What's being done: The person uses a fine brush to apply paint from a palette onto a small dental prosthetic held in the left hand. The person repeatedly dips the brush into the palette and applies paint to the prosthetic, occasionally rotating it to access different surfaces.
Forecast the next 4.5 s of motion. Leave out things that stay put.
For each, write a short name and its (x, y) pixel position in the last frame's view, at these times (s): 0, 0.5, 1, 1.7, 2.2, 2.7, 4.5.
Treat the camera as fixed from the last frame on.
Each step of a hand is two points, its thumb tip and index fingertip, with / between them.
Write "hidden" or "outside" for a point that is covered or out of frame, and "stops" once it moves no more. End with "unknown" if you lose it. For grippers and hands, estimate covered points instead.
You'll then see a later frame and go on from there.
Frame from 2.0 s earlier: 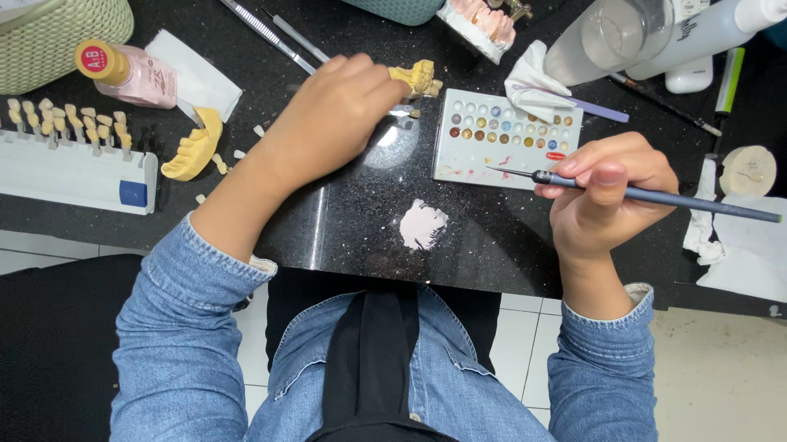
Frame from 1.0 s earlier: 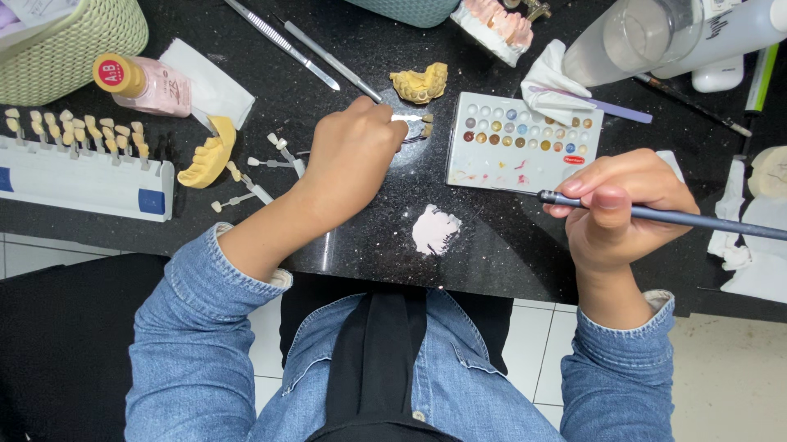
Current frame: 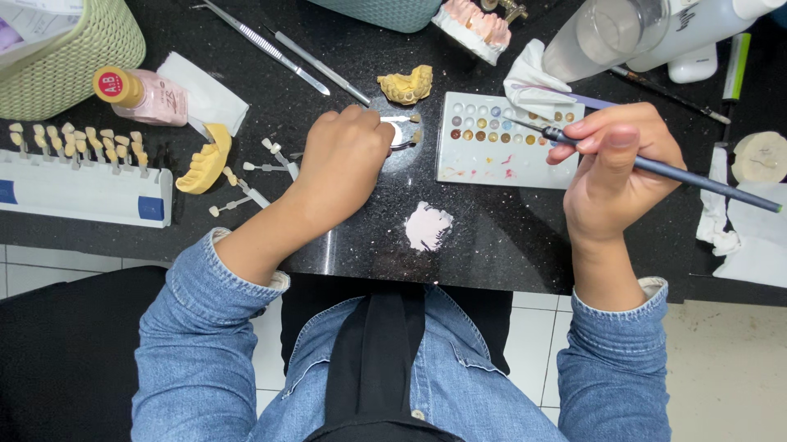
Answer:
fine paintbrush with blue handle: (646, 163) (646, 161) (654, 208) (643, 207) (637, 207) (636, 204) (630, 202)
small dental prosthetic on a metal holder: (414, 138) (427, 152) (465, 196) (464, 213) stops
left hand: (370, 149)/(377, 149) (391, 158)/(387, 161) (425, 191)/(437, 182) (428, 197)/(440, 188) stops
right hand: (623, 135)/(588, 148) (630, 133)/(583, 153) (622, 186)/(596, 181) (594, 185)/(572, 197) (553, 180)/(546, 201) (551, 173)/(547, 200) (550, 174)/(547, 200)

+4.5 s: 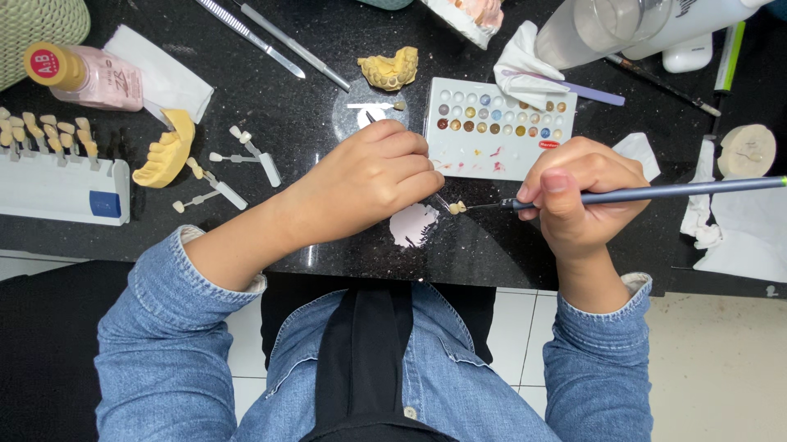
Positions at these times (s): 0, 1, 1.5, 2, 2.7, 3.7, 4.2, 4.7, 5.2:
fine paintbrush with blue handle: (633, 194) (635, 197) (632, 193) (632, 194) (626, 188) (628, 179) (636, 171) (625, 176) (624, 183)
small dental prosthetic on a metal holder: (456, 207) (462, 184) stops
right hand: (550, 163)/(545, 189) (561, 160)/(550, 181) (553, 152)/(544, 176) (551, 152)/(542, 176) (549, 152)/(543, 171) (555, 140)/(544, 170) (559, 139)/(547, 168) (544, 146)/(539, 167) (541, 149)/(540, 171)

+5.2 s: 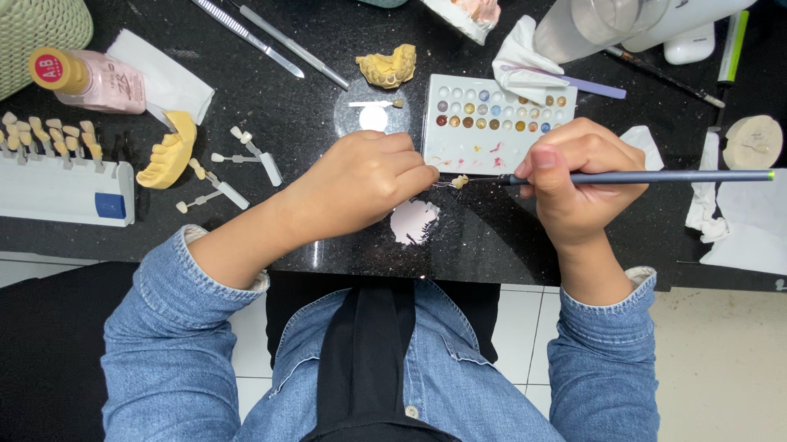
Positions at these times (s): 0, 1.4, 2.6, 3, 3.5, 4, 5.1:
fine paintbrush with blue handle: (622, 178) (619, 177) (629, 162) (664, 169) (750, 85) outside (673, 59)
small dental prosthetic on a metal holder: (459, 182) (459, 182) (458, 179) (452, 168) (432, 146) (434, 149) (440, 142)
left hand: (411, 191)/(422, 179) (412, 193)/(424, 178) (416, 188)/(425, 176) (424, 177)/(418, 171) (427, 152)/(418, 147) (424, 157)/(420, 155) (430, 152)/(420, 151)
right hand: (538, 145)/(538, 168) (534, 144)/(535, 170) (561, 129)/(550, 162) (644, 135)/(604, 143) (722, 23)/(752, 23) outside (624, 38)/(641, 39)

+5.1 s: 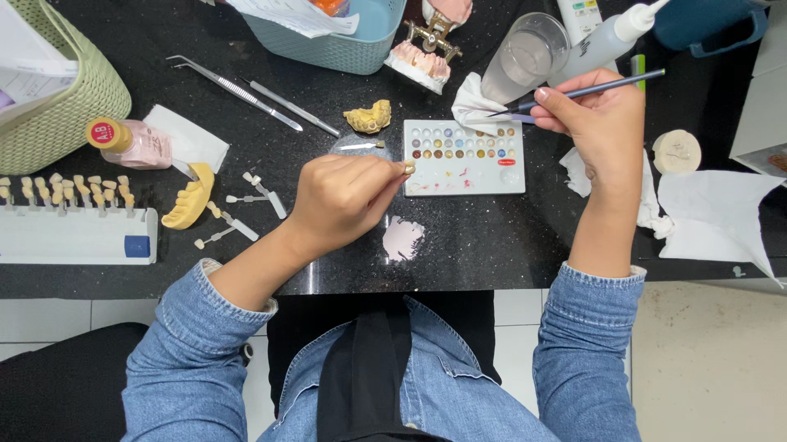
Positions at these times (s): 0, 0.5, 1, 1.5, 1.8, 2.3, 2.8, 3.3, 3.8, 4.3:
fine paintbrush with blue handle: (578, 92) (572, 91) (579, 92) (585, 87) (591, 89) (600, 94) (605, 98) (627, 107) (589, 97) (568, 113)
small dental prosthetic on a metal holder: (408, 168) (411, 169) (398, 153) (353, 131) (355, 109) (365, 113) (388, 101) (409, 140) (402, 156) (394, 166)
left hand: (402, 177)/(393, 176) (404, 174)/(396, 174) (400, 168)/(385, 168) (372, 149)/(366, 155) (367, 135)/(358, 142) (377, 134)/(366, 140) (379, 133)/(381, 126) (393, 158)/(398, 148) (381, 171)/(384, 162) (368, 183)/(368, 173)
right hand: (539, 81)/(552, 81) (535, 78)/(548, 77) (541, 79)/(555, 77) (551, 76)/(565, 80) (556, 76)/(570, 79) (554, 84)/(562, 80) (561, 92)/(568, 82) (586, 102)/(586, 90) (542, 97)/(549, 89) (524, 105)/(542, 106)

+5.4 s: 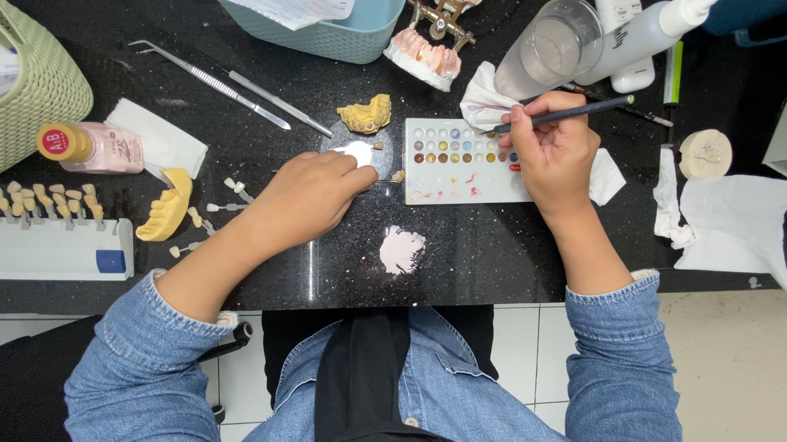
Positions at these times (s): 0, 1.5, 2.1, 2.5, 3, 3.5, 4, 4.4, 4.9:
fine paintbrush with blue handle: (559, 114) (565, 231) (547, 228) (547, 228) (553, 229) (548, 226) (547, 232) (545, 234) (550, 221)
small dental prosthetic on a metal holder: (397, 177) (391, 219) (398, 221) stops
left hand: (356, 191)/(366, 181) (386, 229)/(387, 216) stops
right hand: (509, 97)/(528, 91) (506, 227)/(547, 214) (483, 216)/(527, 213) (483, 214)/(528, 212) (489, 211)/(534, 213) (485, 212)/(530, 213) (482, 213)/(528, 217) (482, 213)/(527, 217) (487, 205)/(528, 206)

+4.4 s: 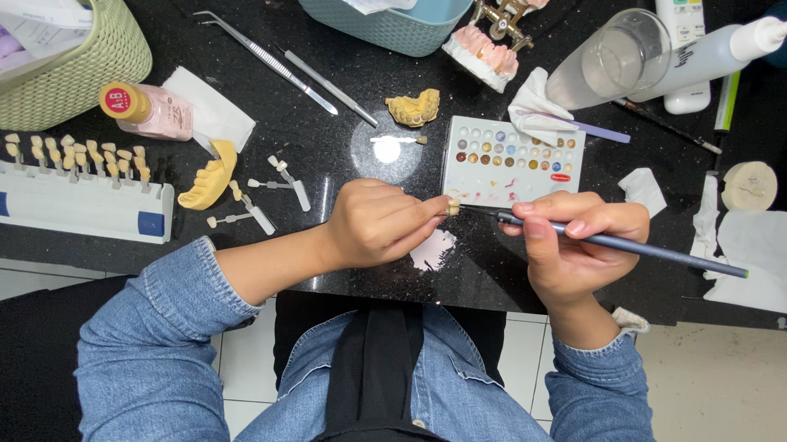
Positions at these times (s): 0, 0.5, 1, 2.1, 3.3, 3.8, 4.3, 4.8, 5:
fine paintbrush with blue handle: (605, 239) (611, 226) (602, 212) (605, 212) (611, 208) (614, 205) (619, 199) (616, 199) (612, 202)
left hand: (436, 218)/(444, 201) (435, 218)/(445, 200) (436, 217)/(447, 197) (438, 212)/(450, 190) (435, 209)/(450, 186) stops
right hand: (539, 212)/(586, 220) (546, 203)/(588, 210) (546, 196)/(585, 199) (545, 193)/(585, 196) (543, 191)/(584, 193) (546, 190)/(587, 192) (548, 185)/(588, 187) (545, 188)/(587, 186) (540, 190)/(581, 188)

